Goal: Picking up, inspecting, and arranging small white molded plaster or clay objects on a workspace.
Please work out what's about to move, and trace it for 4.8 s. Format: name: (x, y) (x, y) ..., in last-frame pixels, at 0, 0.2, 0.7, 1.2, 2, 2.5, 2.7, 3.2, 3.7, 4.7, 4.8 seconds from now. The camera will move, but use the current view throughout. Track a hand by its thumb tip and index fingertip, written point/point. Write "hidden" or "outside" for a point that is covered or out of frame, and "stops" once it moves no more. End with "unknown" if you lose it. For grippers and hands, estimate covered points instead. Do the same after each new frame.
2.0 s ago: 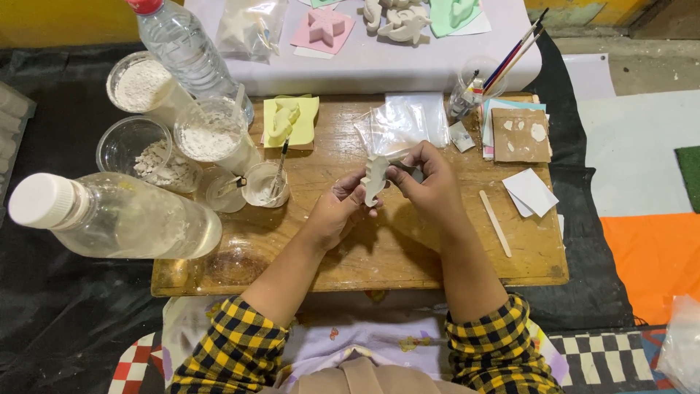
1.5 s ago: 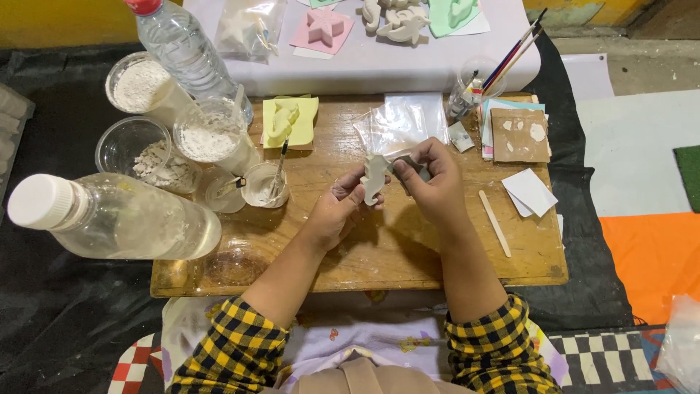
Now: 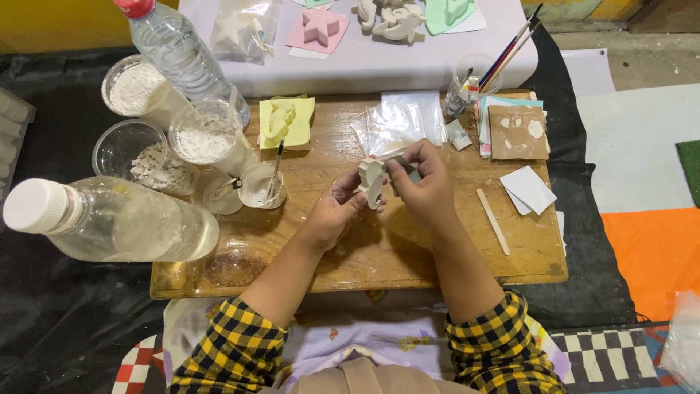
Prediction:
right hand: (391, 165)/(401, 165) (401, 156)/(403, 153) (388, 166)/(399, 166) (393, 164)/(403, 164) (386, 165)/(396, 161) (396, 161)/(407, 160) (382, 172)/(394, 165) (398, 159)/(408, 158) (375, 172)/(380, 171) (382, 165)/(384, 165) (383, 163)/(383, 164)

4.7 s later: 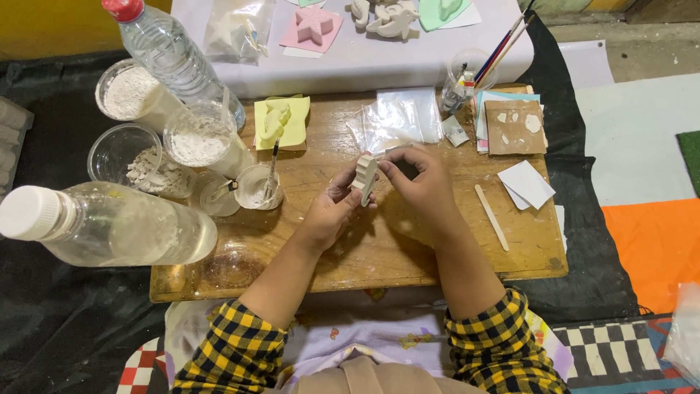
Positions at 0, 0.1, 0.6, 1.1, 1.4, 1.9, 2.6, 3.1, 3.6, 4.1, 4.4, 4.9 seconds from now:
white plaster seahorse figure: (364, 178) (364, 178) (364, 179) (362, 177) (362, 175) (363, 176) (367, 183) (367, 187) (371, 187) (373, 189) (374, 185) (370, 182)
small gray-green sandpaper piece: (400, 167) (402, 167) (402, 164) (409, 162) (391, 174) (396, 172) (377, 184) (379, 180) (381, 185) (386, 178) (398, 168) (398, 170)
left hand: (360, 189)/(363, 155) (358, 189)/(360, 155) (353, 191)/(361, 165) (350, 184)/(364, 162) (354, 189)/(360, 161) (351, 187)/(360, 163) (357, 191)/(362, 164) (360, 190)/(365, 164) (363, 196)/(367, 165) (369, 199)/(374, 169) (364, 194)/(369, 166) (358, 188)/(368, 163)
right hand: (378, 165)/(380, 164) (380, 163)/(380, 163) (383, 157)/(387, 162) (390, 152)/(390, 161) (367, 175)/(378, 177) (370, 174)/(382, 175) (365, 177)/(376, 172) (368, 175)/(380, 173) (367, 184)/(381, 179) (375, 172)/(392, 169) (388, 158)/(403, 163) (399, 156)/(406, 167)

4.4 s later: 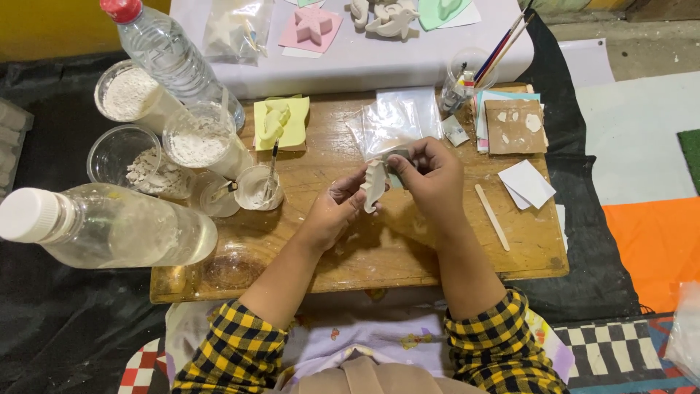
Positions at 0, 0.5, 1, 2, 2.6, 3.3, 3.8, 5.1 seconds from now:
white plaster seahorse figure: (373, 185) (369, 182) (354, 175) (359, 175) (366, 181) (349, 175) (344, 169) (351, 172)
left hand: (363, 194)/(368, 166) (357, 188)/(367, 163) (344, 183)/(349, 155) (351, 189)/(353, 154) (354, 187)/(363, 168) (330, 175)/(350, 156) (329, 173)/(341, 153) (335, 178)/(353, 158)
right hand: (387, 158)/(402, 163) (399, 156)/(405, 166) (364, 201)/(342, 158) (374, 180)/(380, 178) (385, 187)/(379, 186) (365, 194)/(345, 159) (358, 211)/(346, 208) (381, 169)/(388, 176)

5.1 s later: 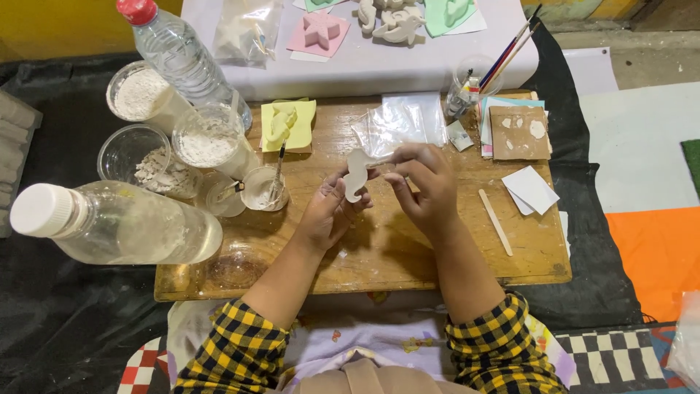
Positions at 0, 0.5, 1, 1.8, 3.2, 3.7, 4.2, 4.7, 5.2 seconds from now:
white plaster seahorse figure: (355, 175) (367, 185) (368, 187) (374, 201) (369, 206) (372, 197) (366, 194) (365, 188) (375, 201)
left hand: (340, 181)/(358, 162) (350, 186)/(369, 179) (352, 188)/(369, 177) (361, 194)/(375, 194) (357, 197)/(374, 199) (363, 196)/(378, 182) (380, 201)/(378, 183) (364, 194)/(372, 186) (379, 209)/(382, 196)
right hand: (386, 173)/(393, 179) (379, 179)/(388, 162) (378, 182)/(383, 175) (375, 205)/(385, 185) (398, 166)/(400, 189) (377, 203)/(379, 153) (379, 185)/(384, 163) (393, 172)/(401, 150) (403, 164)/(401, 155)

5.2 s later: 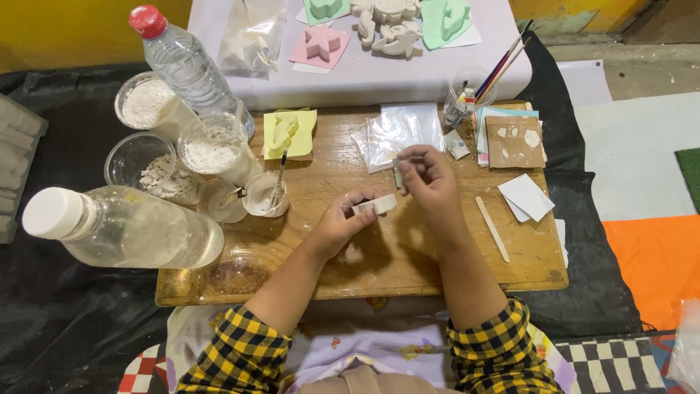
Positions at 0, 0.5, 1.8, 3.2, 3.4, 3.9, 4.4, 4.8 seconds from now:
white plaster seahorse figure: (374, 205) (374, 200) (365, 190) (363, 191) (360, 189) (368, 196) (357, 187) (351, 184)
left hand: (378, 212)/(381, 200) (370, 197)/(383, 197) (358, 186)/(373, 183) (368, 193)/(367, 186) (361, 187)/(364, 183) (370, 200)/(368, 193) (356, 187)/(360, 180) (347, 184)/(356, 177)
right hand: (400, 168)/(399, 159) (383, 193)/(389, 162) (388, 176)/(391, 177) (386, 167)/(383, 171) (402, 159)/(399, 179) (373, 185)/(377, 173) (372, 187)/(362, 166) (377, 178)/(382, 174)

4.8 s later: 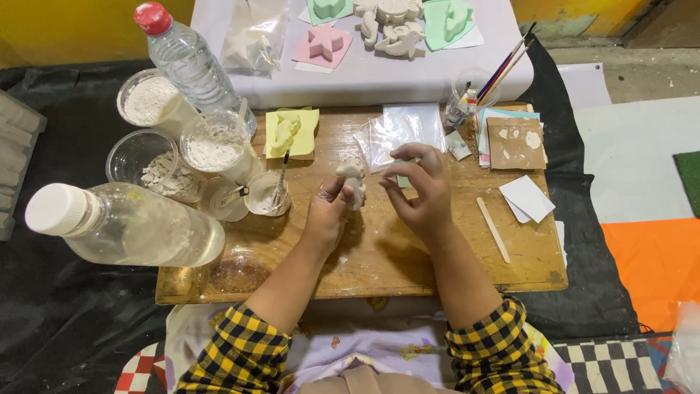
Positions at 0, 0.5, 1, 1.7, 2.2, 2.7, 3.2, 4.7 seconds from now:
white plaster seahorse figure: (352, 185) (355, 186) (359, 190) (353, 184) (359, 186) (366, 195) (369, 193) (370, 189)
left hand: (349, 185)/(357, 178) (360, 190)/(358, 179) (358, 192)/(361, 182) (353, 188)/(355, 181) (355, 190)/(361, 174) (358, 197)/(364, 187) (365, 197)/(364, 186) (359, 192)/(365, 178)
right hand: (379, 179)/(383, 175) (383, 181)/(375, 175) (394, 171)/(394, 187) (370, 193)/(374, 194) (374, 193)/(376, 190) (367, 201)/(373, 199) (369, 189)/(377, 190) (355, 218)/(360, 205)

